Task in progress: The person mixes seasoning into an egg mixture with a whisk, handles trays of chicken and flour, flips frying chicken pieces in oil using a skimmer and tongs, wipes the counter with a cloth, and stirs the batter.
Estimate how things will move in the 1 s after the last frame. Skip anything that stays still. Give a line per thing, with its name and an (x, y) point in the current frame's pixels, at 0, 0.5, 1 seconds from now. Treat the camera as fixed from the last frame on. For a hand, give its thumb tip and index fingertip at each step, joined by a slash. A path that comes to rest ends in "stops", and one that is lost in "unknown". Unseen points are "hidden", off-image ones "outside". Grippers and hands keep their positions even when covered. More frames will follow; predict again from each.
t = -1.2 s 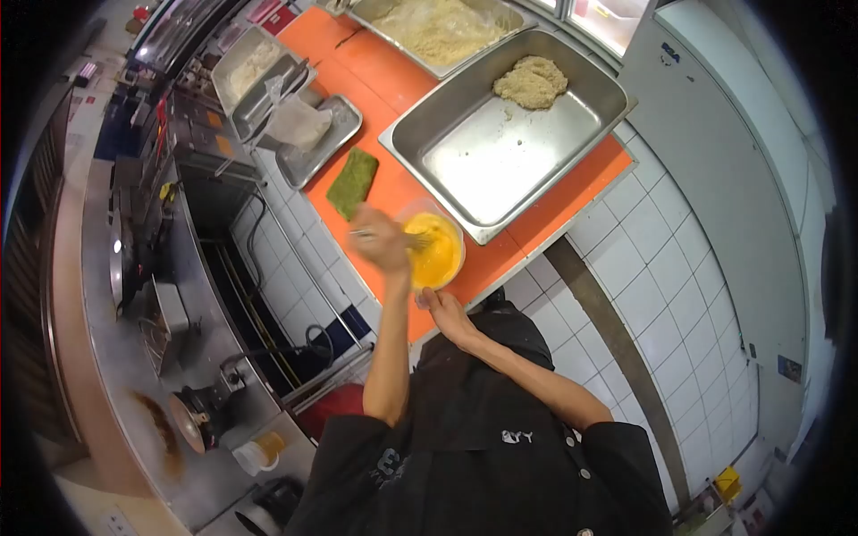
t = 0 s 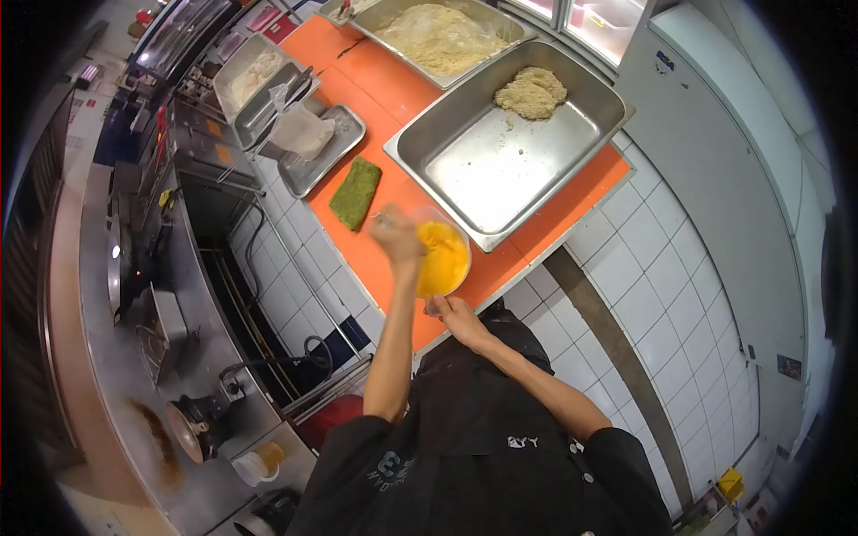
left hand: (366, 198)/(382, 217) (388, 203)/(399, 225) (379, 197)/(390, 216)

